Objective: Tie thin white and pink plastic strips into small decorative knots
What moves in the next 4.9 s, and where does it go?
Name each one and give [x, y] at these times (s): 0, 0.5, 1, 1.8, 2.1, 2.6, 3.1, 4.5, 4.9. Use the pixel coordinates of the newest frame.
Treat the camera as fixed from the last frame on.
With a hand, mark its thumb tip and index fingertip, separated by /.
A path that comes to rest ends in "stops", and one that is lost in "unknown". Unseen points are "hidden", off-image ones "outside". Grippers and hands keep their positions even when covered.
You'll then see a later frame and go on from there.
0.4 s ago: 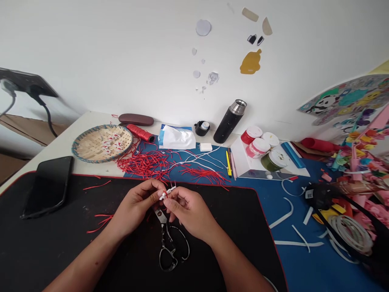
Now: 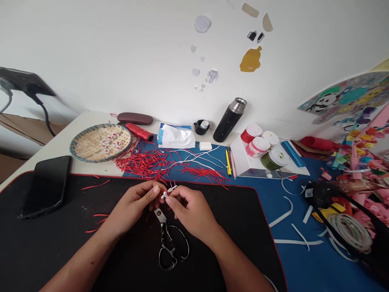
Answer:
left hand: [164, 187]/[166, 196] [169, 192]/[168, 201] [167, 189]/[164, 200] [172, 197]/[168, 207] [170, 194]/[166, 204] [171, 197]/[171, 194] [172, 200]/[169, 199] [169, 194]/[163, 204] [171, 195]/[164, 204]

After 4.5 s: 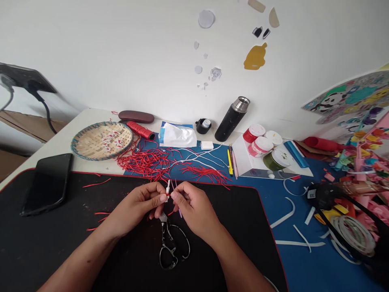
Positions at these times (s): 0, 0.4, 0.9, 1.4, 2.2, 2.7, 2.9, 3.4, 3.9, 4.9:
left hand: [170, 194]/[164, 204] [172, 194]/[165, 203] [169, 201]/[161, 210] [162, 196]/[157, 207] [160, 191]/[158, 199] [166, 193]/[167, 200] [167, 192]/[166, 200] [174, 194]/[170, 205] stops

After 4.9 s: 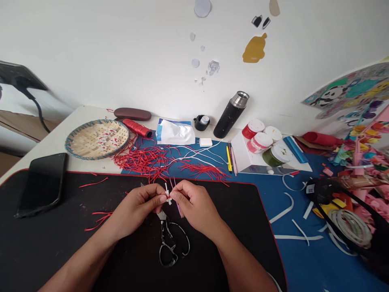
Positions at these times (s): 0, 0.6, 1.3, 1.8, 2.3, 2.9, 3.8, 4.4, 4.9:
left hand: [170, 194]/[163, 207] [165, 191]/[161, 202] [166, 188]/[161, 199] [168, 192]/[166, 202] [172, 192]/[168, 203] [174, 195]/[170, 201] [169, 195]/[165, 204] [168, 191]/[163, 202] [167, 189]/[163, 201]
right hand: [171, 193]/[172, 200] [170, 192]/[170, 203] [174, 190]/[173, 197] [171, 190]/[169, 192] [172, 193]/[172, 197] [171, 194]/[171, 198] [171, 190]/[176, 201] [174, 186]/[181, 197] [179, 182]/[180, 195]

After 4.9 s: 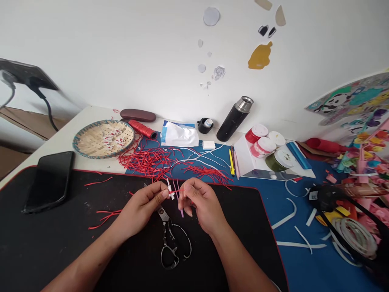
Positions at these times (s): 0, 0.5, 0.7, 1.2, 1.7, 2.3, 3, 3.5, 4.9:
small white knot with red cord: [171, 192] [173, 195] [173, 197] [173, 199] [171, 199] [170, 200] [171, 196] [160, 186] [171, 196]
left hand: [171, 190]/[166, 203] [173, 194]/[169, 209] [174, 195]/[168, 209] [172, 196]/[165, 210] [170, 196]/[163, 209] [166, 199]/[160, 210] [169, 194]/[165, 205] [162, 189]/[161, 195] [174, 195]/[171, 206]
right hand: [184, 184]/[183, 196] [183, 185]/[176, 194] [181, 186]/[179, 201] [183, 183]/[187, 198] [182, 183]/[187, 199] [182, 185]/[186, 200] [180, 187]/[182, 199] [188, 176]/[188, 185] [168, 197]/[173, 196]

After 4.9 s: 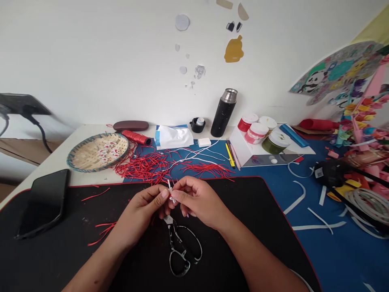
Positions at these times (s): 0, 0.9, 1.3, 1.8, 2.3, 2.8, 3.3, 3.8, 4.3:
left hand: [173, 191]/[173, 205] [179, 197]/[177, 203] [178, 197]/[176, 204] [177, 198]/[175, 205] [174, 193]/[169, 199] stops

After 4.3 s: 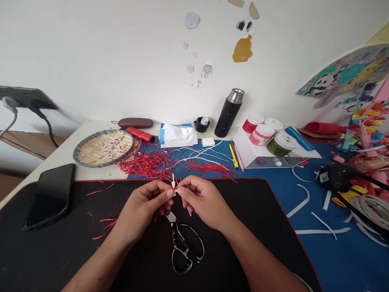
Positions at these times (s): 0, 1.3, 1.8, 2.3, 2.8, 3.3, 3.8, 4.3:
left hand: [178, 190]/[174, 197] [169, 185]/[166, 192] [168, 184]/[167, 189] [168, 183]/[166, 188] [174, 187]/[174, 196] [180, 193]/[177, 197] [180, 191]/[178, 200] [180, 190]/[176, 200]

